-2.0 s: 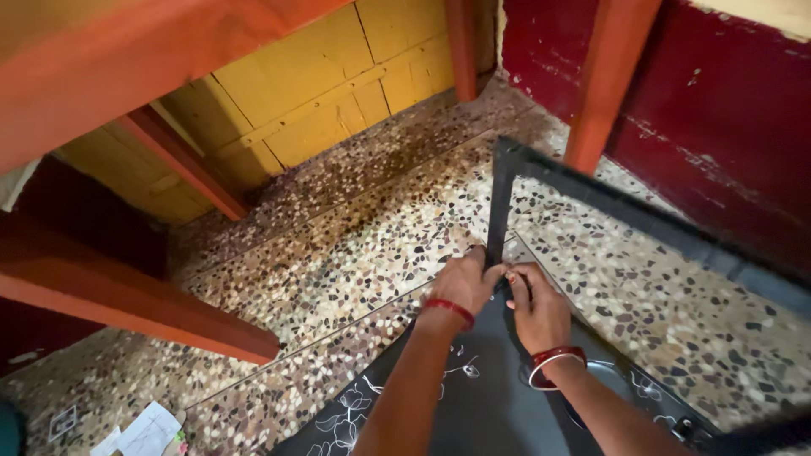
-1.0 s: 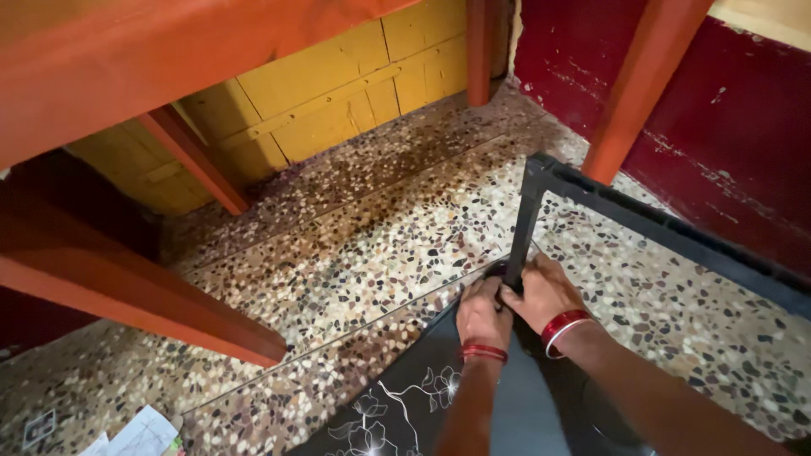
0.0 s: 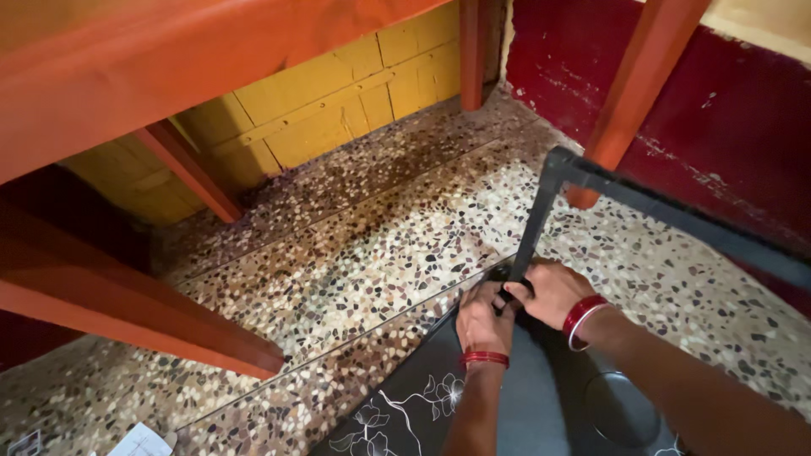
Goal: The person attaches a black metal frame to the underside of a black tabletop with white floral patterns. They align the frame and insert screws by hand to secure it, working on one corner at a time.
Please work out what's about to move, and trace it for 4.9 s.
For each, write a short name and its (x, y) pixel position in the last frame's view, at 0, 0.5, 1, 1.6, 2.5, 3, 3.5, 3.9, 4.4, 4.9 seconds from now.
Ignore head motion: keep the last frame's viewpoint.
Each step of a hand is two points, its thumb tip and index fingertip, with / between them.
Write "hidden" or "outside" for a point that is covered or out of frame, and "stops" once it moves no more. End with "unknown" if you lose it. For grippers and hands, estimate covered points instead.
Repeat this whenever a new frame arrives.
black U-shaped table leg frame: (678, 215) (682, 236) (664, 255) (660, 256) (643, 259) (654, 260) (652, 274) (689, 273) (677, 250) (658, 243)
left hand: (514, 302)/(503, 290) (511, 307)/(500, 285) (495, 290)/(497, 276) (494, 289)/(494, 277) (492, 303)/(493, 276) (510, 296)/(503, 274) (524, 275)/(501, 278) (527, 257)/(506, 262) (518, 267)/(502, 267) (515, 271)/(497, 274)
right hand: (511, 287)/(518, 280) (539, 284)/(525, 276) (532, 307)/(526, 299) (528, 303)/(530, 300) (524, 306)/(525, 302) (531, 302)/(532, 301) (524, 303)/(527, 303) (528, 304)/(529, 302) (530, 304)/(530, 301) (521, 314)/(524, 303)

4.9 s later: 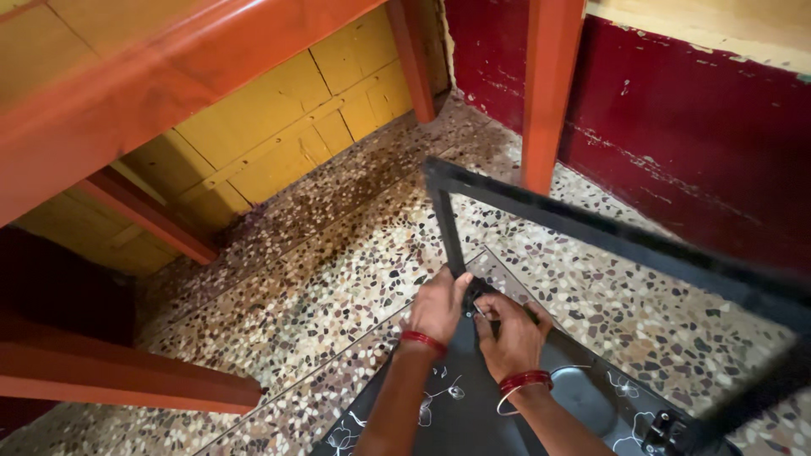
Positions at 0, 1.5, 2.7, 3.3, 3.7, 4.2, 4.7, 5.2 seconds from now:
black U-shaped table leg frame: (596, 232) (598, 247) (559, 307) (595, 256) (581, 276) (583, 272) (572, 286) (548, 300)

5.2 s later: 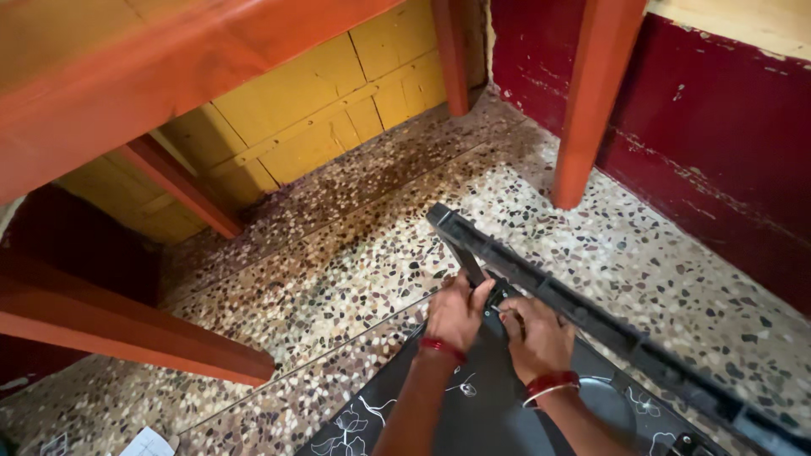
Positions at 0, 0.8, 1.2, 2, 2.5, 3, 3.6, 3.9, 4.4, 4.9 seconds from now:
black U-shaped table leg frame: (577, 308) (602, 292) (556, 335) (614, 281) (616, 288) (622, 280) (579, 340) (610, 299) (604, 315) (625, 287)
left hand: (492, 280)/(475, 278) (491, 278)/(473, 266) (483, 286)/(470, 277) (496, 277)/(481, 280) (500, 276)/(487, 276) (501, 278)/(485, 274) (491, 278)/(481, 274) (504, 269)/(488, 285) (498, 272)/(491, 271) (503, 275)/(491, 273)

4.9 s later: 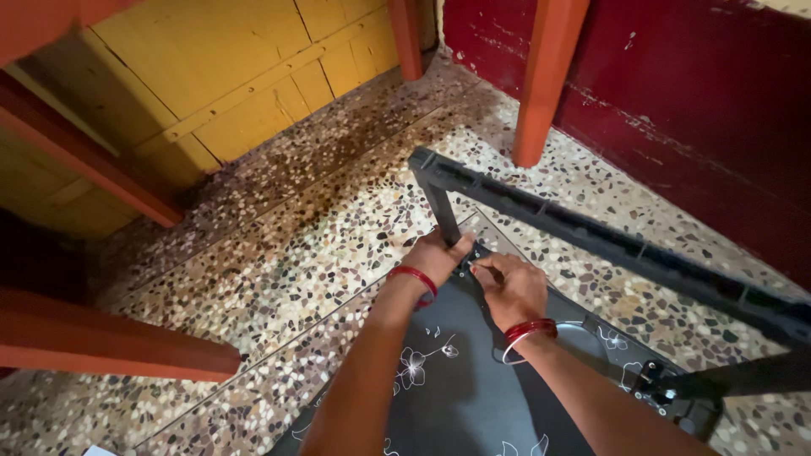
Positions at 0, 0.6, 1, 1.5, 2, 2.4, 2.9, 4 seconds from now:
black U-shaped table leg frame: (589, 234) (616, 190) (603, 218) (600, 224) (603, 213) (604, 213) (606, 214) (585, 261)
left hand: (473, 236)/(460, 235) (475, 225)/(450, 233) (472, 226)/(445, 245) (469, 227)/(444, 248) (470, 236)/(451, 237) (467, 251)/(464, 243) (450, 265)/(449, 243) (458, 264)/(442, 252)

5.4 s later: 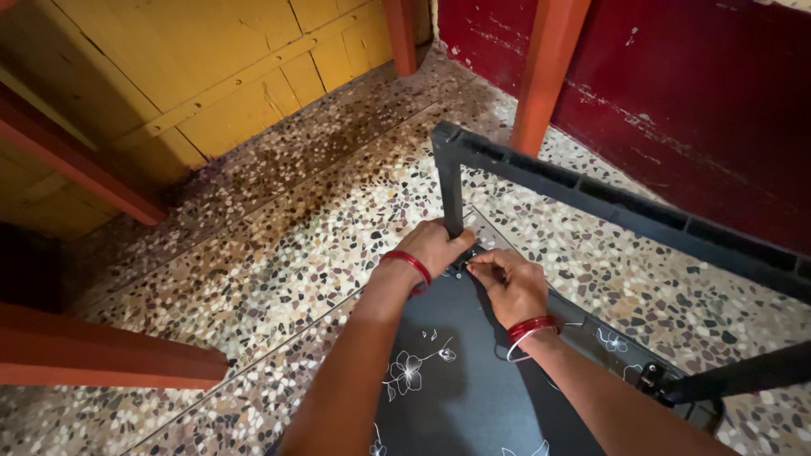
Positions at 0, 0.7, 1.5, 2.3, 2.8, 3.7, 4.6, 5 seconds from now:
black U-shaped table leg frame: (615, 205) (595, 235) (594, 233) (617, 195) (610, 143) (586, 178) (588, 213) (583, 199)
left hand: (472, 232)/(455, 241) (470, 236)/(454, 245) (470, 231)/(448, 243) (474, 221)/(449, 235) (461, 212)/(441, 224) (462, 220)/(452, 225) (466, 226)/(451, 235) (465, 223)/(448, 237)
right hand: (473, 266)/(477, 260) (471, 268)/(477, 262) (481, 267)/(474, 260) (478, 272)/(471, 260) (477, 274)/(472, 258) (477, 271)/(474, 261) (496, 258)/(488, 255) (489, 262)/(483, 262)

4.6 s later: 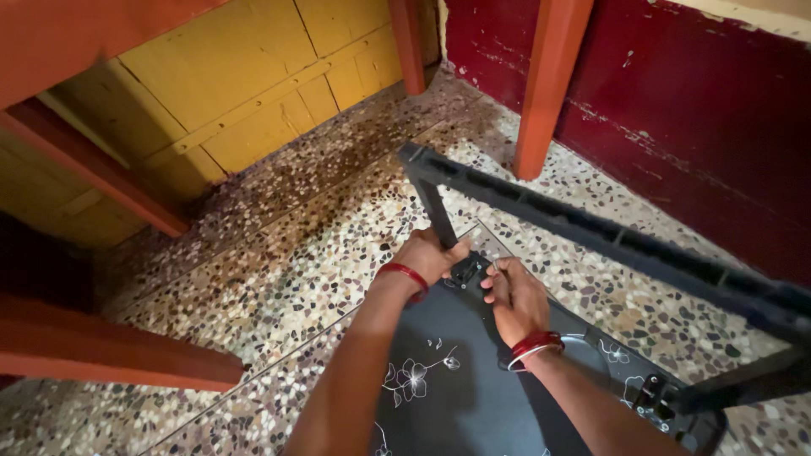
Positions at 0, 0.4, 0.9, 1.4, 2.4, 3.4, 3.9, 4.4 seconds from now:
black U-shaped table leg frame: (589, 231) (585, 217) (609, 180) (596, 226) (562, 285) (525, 275) (452, 273) (496, 290)
left hand: (470, 242)/(456, 251) (469, 240)/(453, 253) (458, 246)/(453, 245) (448, 278)/(444, 273) (443, 277)/(436, 272) (458, 255)/(435, 272) (423, 278)/(422, 269) (453, 277)/(444, 257)
right hand: (499, 273)/(491, 271) (493, 278)/(488, 278) (443, 249)/(448, 214) (436, 250)/(439, 237) (459, 290)/(463, 252) (493, 287)/(475, 272) (478, 297)/(464, 292) (472, 280)/(477, 274)

